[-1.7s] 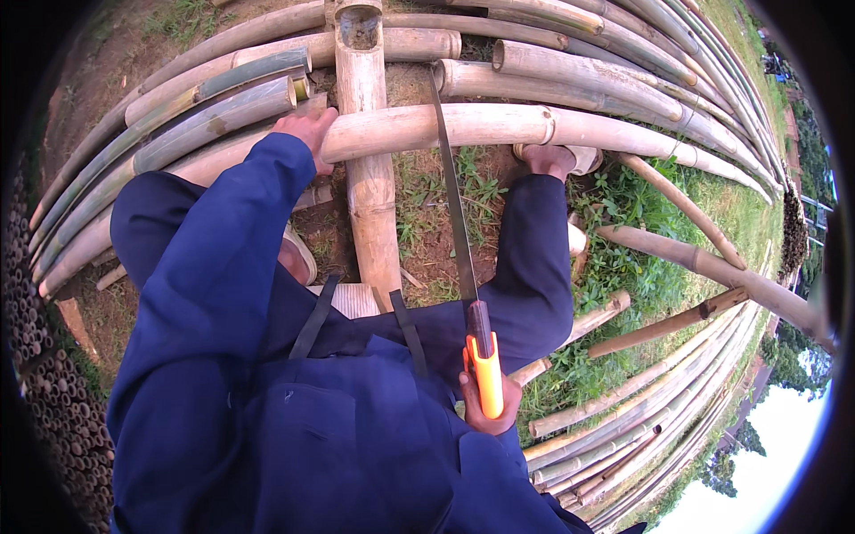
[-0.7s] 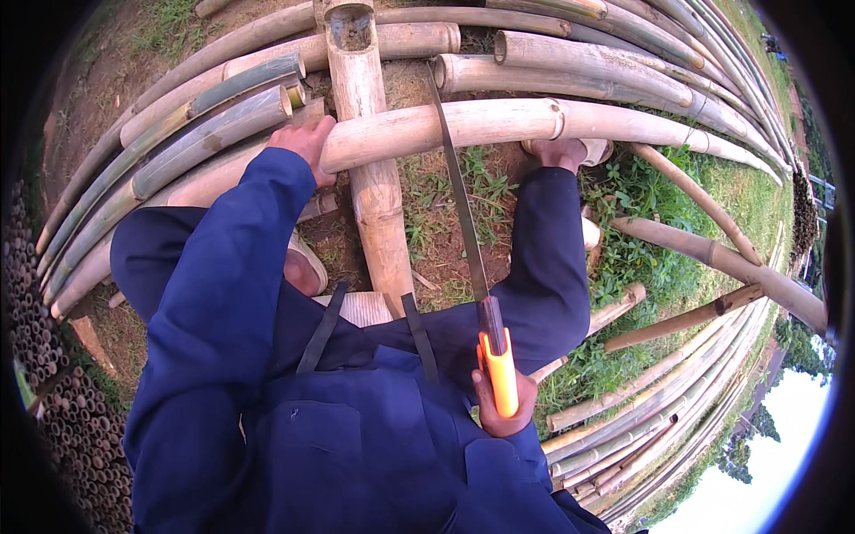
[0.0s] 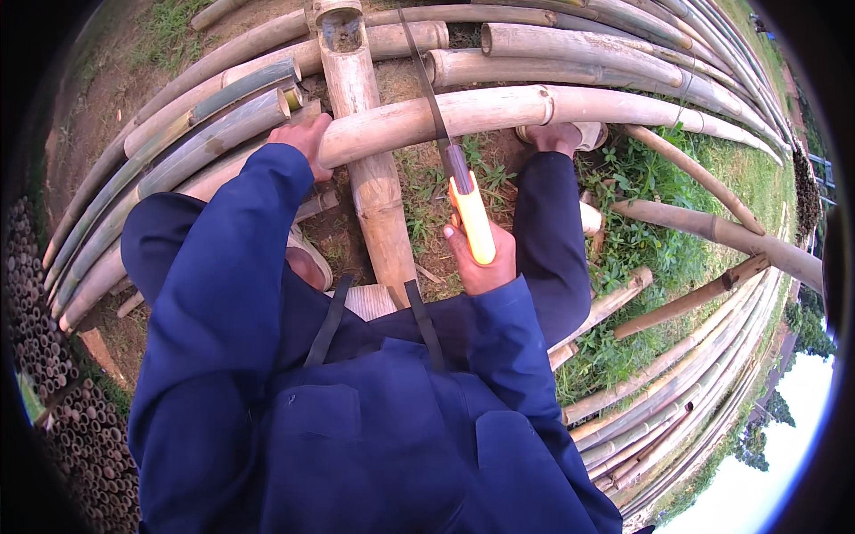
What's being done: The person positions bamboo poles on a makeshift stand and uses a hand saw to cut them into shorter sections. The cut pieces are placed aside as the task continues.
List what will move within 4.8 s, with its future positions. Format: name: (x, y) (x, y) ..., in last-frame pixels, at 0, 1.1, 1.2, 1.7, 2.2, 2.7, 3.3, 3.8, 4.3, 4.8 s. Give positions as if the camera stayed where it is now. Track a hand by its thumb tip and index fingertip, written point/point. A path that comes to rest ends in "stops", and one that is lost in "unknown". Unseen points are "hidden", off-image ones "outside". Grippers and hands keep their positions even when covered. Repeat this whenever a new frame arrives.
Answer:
hand saw with orange handle: (450, 155) (478, 281) (476, 280) (474, 269) (462, 262) (450, 242) (438, 178) (456, 204) (458, 188) (457, 184)
long pale bamboo pole: (394, 125) (382, 133) (380, 130) (380, 128) (377, 128) (373, 121) (371, 130) (380, 130) (395, 129) (392, 129)
right hand: (452, 241)/(460, 244) (465, 328)/(473, 308) (468, 327)/(474, 310) (463, 321)/(473, 313) (454, 314)/(458, 301) (444, 301)/(448, 295) (434, 258)/(439, 253) (459, 280)/(464, 281) (460, 275)/(467, 271) (467, 274)/(471, 269)

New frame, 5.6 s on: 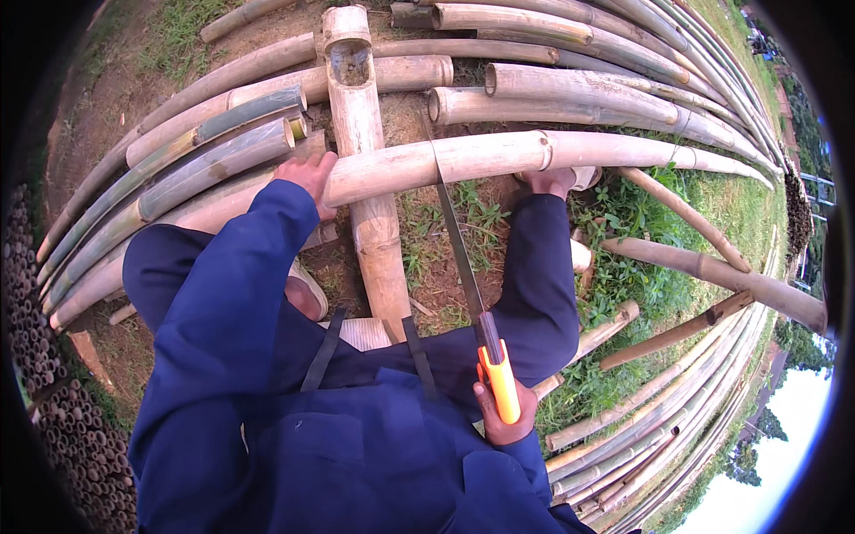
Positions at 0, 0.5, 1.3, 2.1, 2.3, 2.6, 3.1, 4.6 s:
hand saw with orange handle: (474, 300) (474, 308) (452, 209) (454, 209) (461, 254) (477, 277) (456, 222) (454, 224)
left hand: (330, 212)/(331, 162) (327, 206)/(331, 159) (332, 208)/(332, 163) (330, 204)/(335, 156) (327, 207)/(331, 158) (329, 201)/(334, 153) (333, 204)/(334, 153) (350, 208)/(348, 162)
right hand: (474, 376)/(483, 350) (475, 371)/(482, 347) (450, 296)/(460, 295) (451, 290)/(456, 292) (456, 329)/(460, 323) (481, 351)/(484, 341) (453, 297)/(459, 296) (453, 304)/(456, 297)

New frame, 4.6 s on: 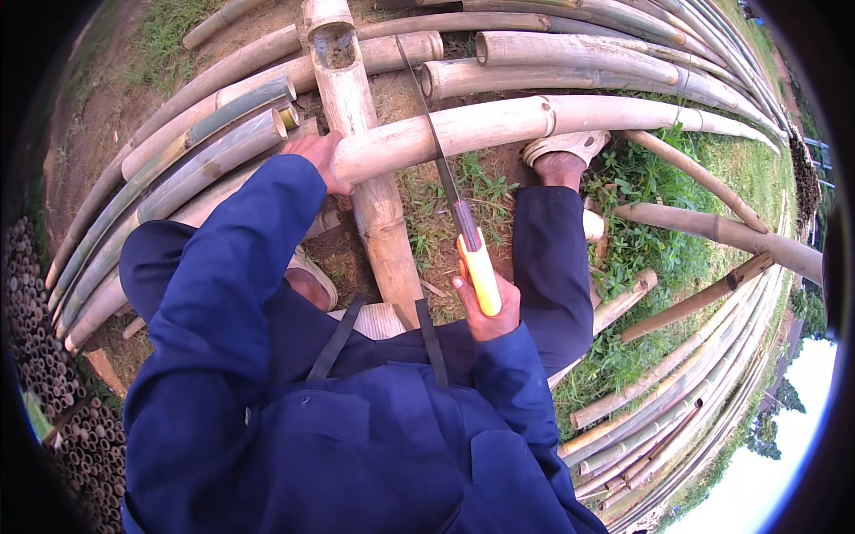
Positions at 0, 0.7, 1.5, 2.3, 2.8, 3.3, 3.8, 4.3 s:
hand saw with orange handle: (456, 200) (475, 285) (454, 207) (454, 188) (456, 191) (451, 185) (452, 182) (451, 200)
right hand: (462, 284)/(465, 276) (479, 362)/(484, 339) (455, 288)/(458, 282) (458, 265)/(465, 267) (460, 271)/(467, 271) (452, 264)/(461, 258) (456, 263)/(462, 257) (451, 282)/(454, 274)

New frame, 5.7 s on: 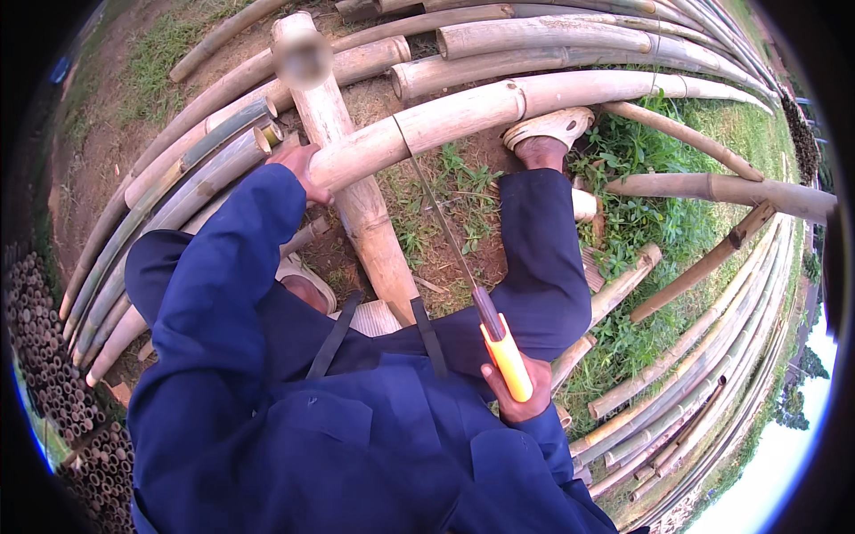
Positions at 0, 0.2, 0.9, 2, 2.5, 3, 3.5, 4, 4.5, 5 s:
hand saw with orange handle: (474, 284) (449, 232) (520, 311) (519, 214) (462, 181) (463, 208) (466, 240) (434, 183) (418, 145) (455, 229)
long pale bamboo pole: (365, 151) (369, 145) (367, 146) (365, 137) (381, 149) (382, 141) (384, 141) (384, 140) (381, 140) (375, 135)
left hand: (322, 197)/(317, 154) (329, 197)/(323, 151) (327, 196)/(322, 148) (350, 168)/(339, 130) (376, 187)/(356, 140) (376, 171)/(357, 134) (377, 171)/(358, 133) (377, 169)/(360, 132) (376, 174)/(357, 134) (368, 169)/(354, 125)
right hand: (489, 361)/(490, 343) (456, 312)/(461, 305) (539, 402)/(546, 384) (558, 380)/(566, 380) (489, 275)/(494, 245) (485, 299)/(488, 271) (490, 330)/(495, 316) (455, 266)/(459, 257) (434, 220)/(438, 214) (478, 311)/(479, 303)

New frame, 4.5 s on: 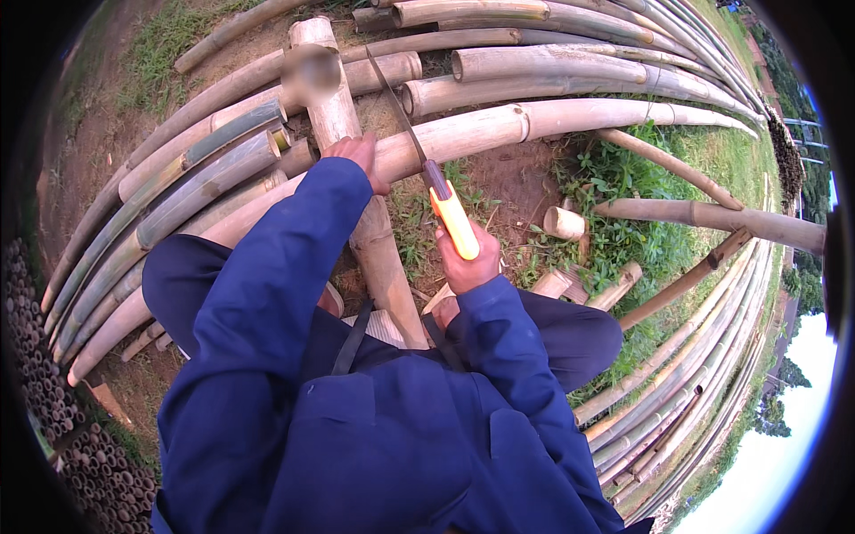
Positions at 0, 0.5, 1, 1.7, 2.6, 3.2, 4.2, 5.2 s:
hand saw with orange handle: (429, 167) (462, 250) (529, 345) (559, 271) (469, 214) (461, 228) (455, 235) (488, 275)
long pale bamboo pole: (389, 158) (384, 153) (389, 155) (387, 154) (380, 142) (382, 147) (383, 151) (375, 135)
left hand: (382, 191)/(365, 149) (375, 185)/(362, 140) (380, 186)/(371, 139) (377, 185)/(366, 140) (371, 174)/(358, 129) (375, 180)/(356, 136) (375, 186)/(359, 133) (368, 167)/(356, 106)
right hand: (440, 239)/(444, 233) (481, 325)/(483, 318) (554, 446)/(562, 425) (564, 387)/(571, 369) (488, 312)/(491, 291) (467, 282)/(473, 281) (470, 304)/(467, 293) (508, 359)/(512, 334)

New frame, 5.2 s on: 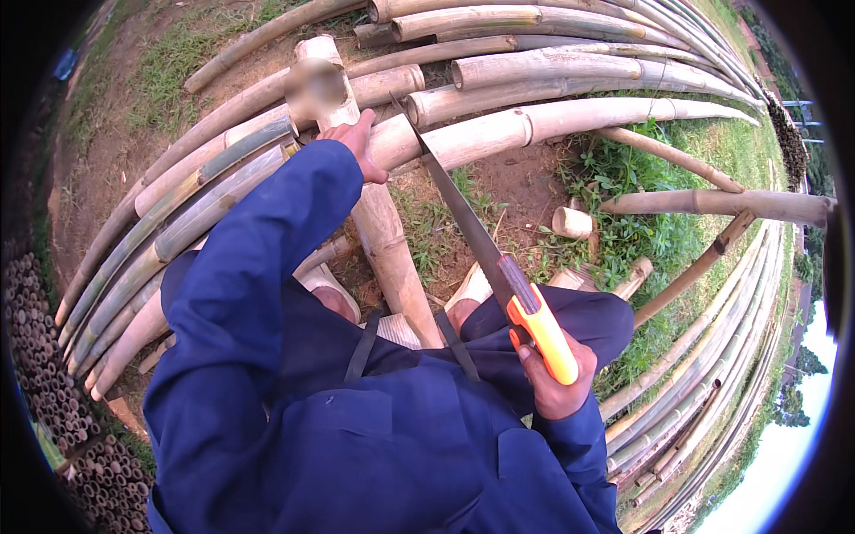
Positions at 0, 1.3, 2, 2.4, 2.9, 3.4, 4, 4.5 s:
hand saw with orange handle: (500, 270) (525, 311) (537, 273) (506, 267) (483, 281) (463, 263) (517, 285) (498, 297)
long pale bamboo pole: (385, 144) (324, 210) (324, 210) (324, 210) (357, 166) (359, 157) stops
left hand: (380, 176)/(365, 118) (470, 201)/(471, 145) (534, 337)/(561, 300) (505, 341)/(536, 320) (361, 189)/(329, 146) (357, 185)/(333, 148) stops
right hand: (523, 349)/(526, 325) (594, 361)/(595, 349) (586, 324)/(613, 300) (573, 296)/(571, 272) (515, 311)/(517, 286) (486, 312)/(489, 296) (570, 349)/(578, 317) (536, 360)/(543, 339)

